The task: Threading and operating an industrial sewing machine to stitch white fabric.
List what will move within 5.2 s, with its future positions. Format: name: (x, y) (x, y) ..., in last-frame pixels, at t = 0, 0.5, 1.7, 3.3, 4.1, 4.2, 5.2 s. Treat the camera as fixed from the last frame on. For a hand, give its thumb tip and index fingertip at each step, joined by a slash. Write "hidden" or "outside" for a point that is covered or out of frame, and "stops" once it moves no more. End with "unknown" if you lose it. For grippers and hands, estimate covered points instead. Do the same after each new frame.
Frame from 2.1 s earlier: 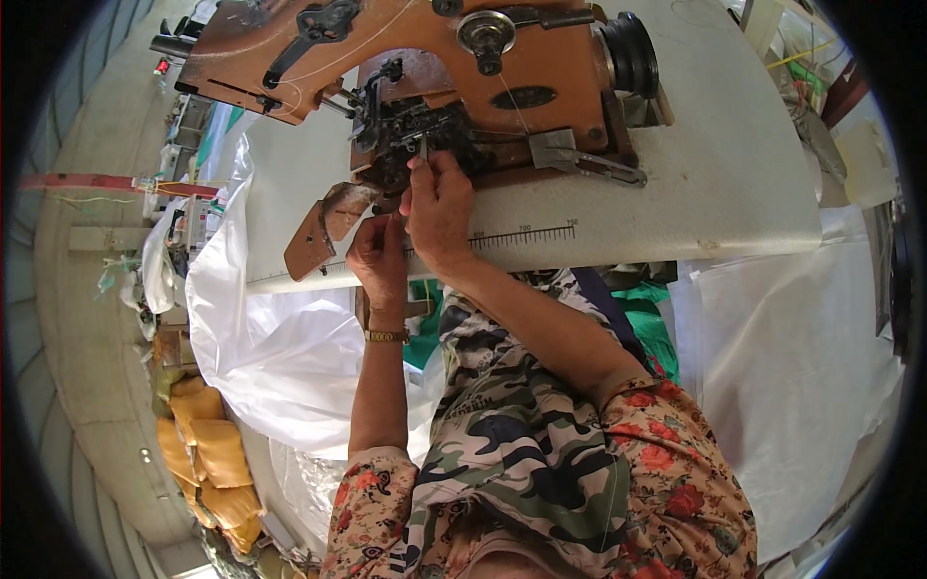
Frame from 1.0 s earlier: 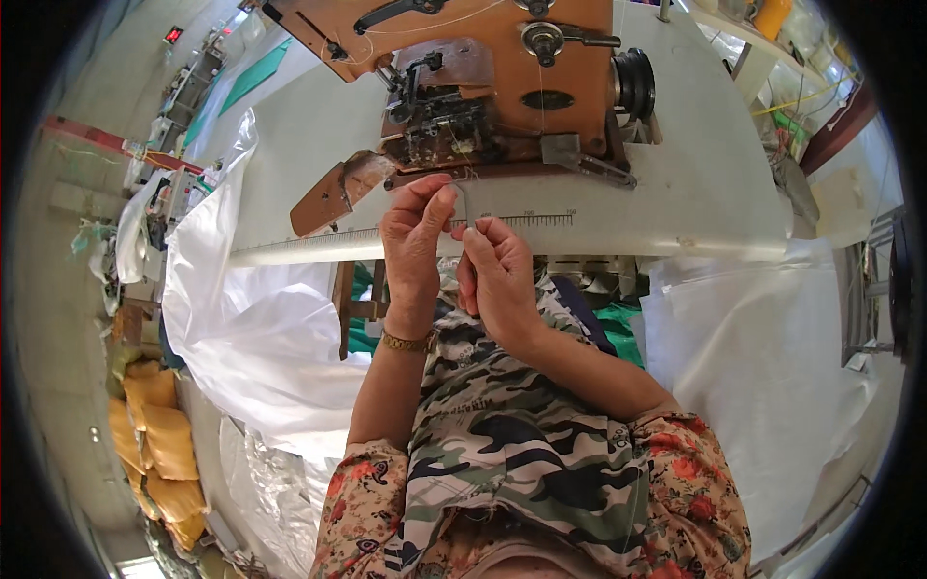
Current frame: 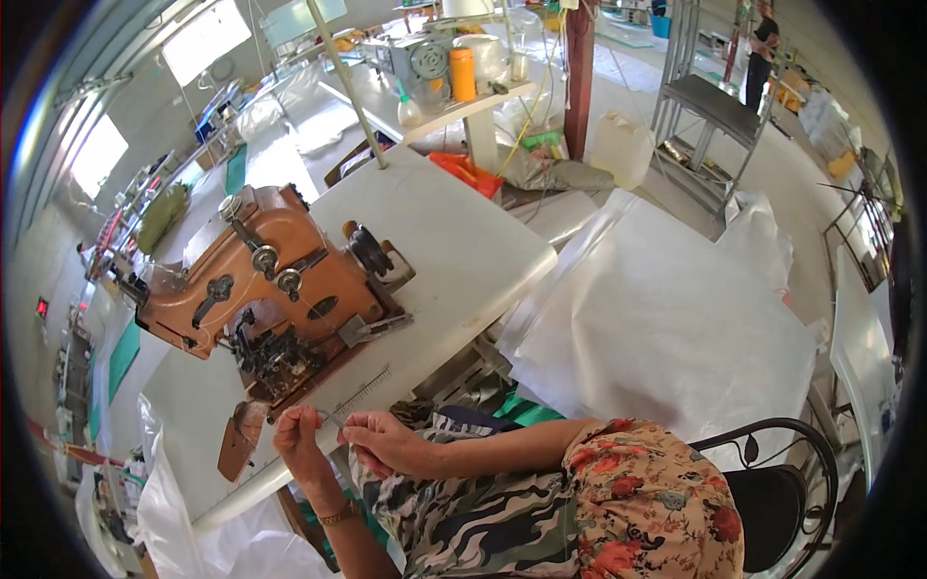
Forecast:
curved metal tweezers: (338, 423) (337, 432) (336, 432) (344, 428) (315, 388) (312, 388) (281, 376)
left hand: (310, 410)/(311, 415) (309, 413)/(310, 421) (304, 413)/(304, 419) (284, 440)/(285, 440) (286, 436)/(285, 437) stops
right hand: (345, 429)/(345, 443) (344, 433)/(345, 447) (341, 436)/(340, 450) (352, 434)/(347, 448) (317, 397)/(315, 409) (316, 396)/(314, 409) (285, 380)/(283, 391)

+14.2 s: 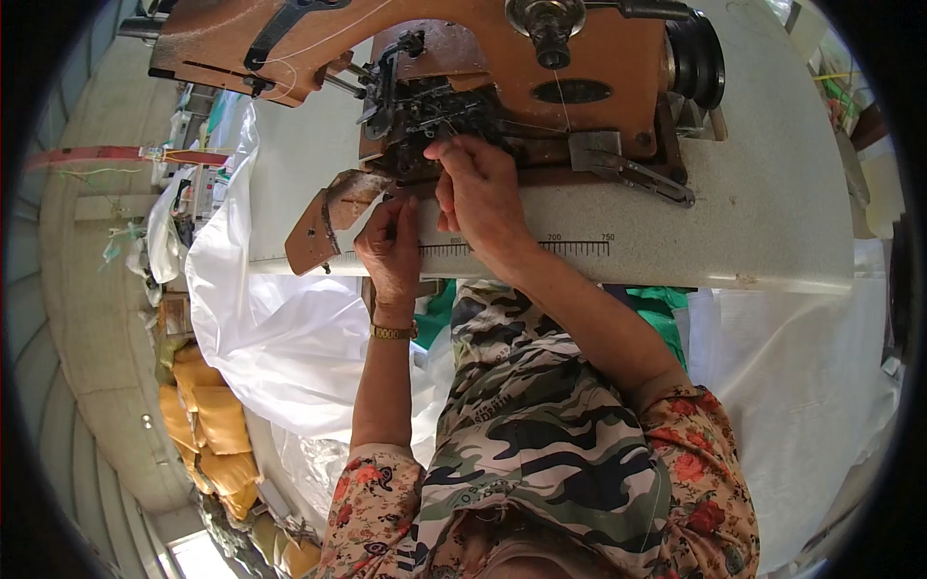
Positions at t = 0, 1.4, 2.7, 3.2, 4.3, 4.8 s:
curved metal tweezers: (446, 138) hidden (443, 143) (457, 149) (474, 224) (472, 216)
left hand: (411, 204)/(408, 206) (411, 204)/(408, 209) (411, 208)/(407, 210) (411, 204)/(408, 206) (418, 187)/(427, 184) (418, 181)/(426, 178)

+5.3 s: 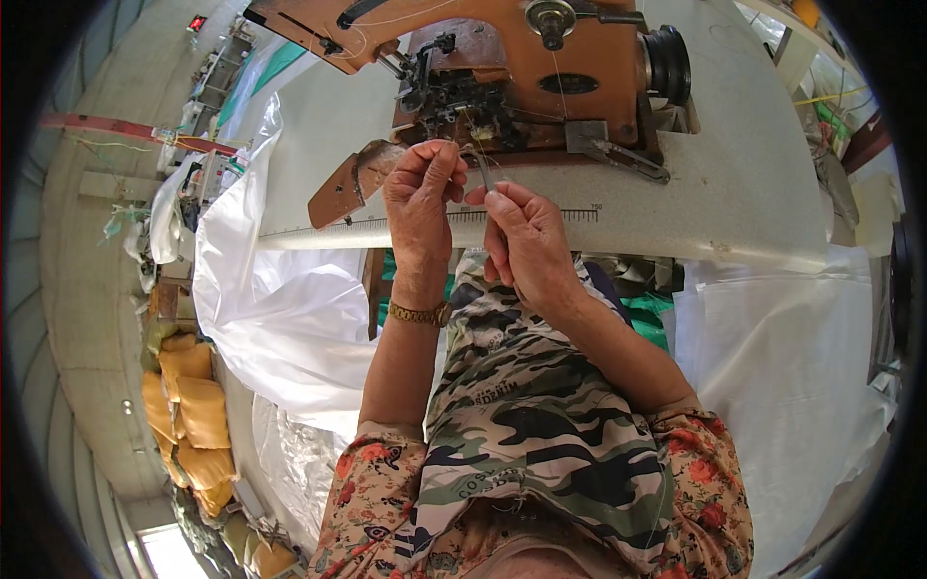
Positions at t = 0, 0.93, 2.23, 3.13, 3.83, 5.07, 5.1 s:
curved metal tweezers: (487, 179) (490, 180) (481, 138) (479, 125) stops
thin white thread: (469, 148) (468, 149) (477, 123) hidden hidden hidden hidden
right hand: (492, 195)/(469, 209) (493, 195)/(470, 208) (480, 146)/(464, 153) (471, 135)/(459, 145) stops

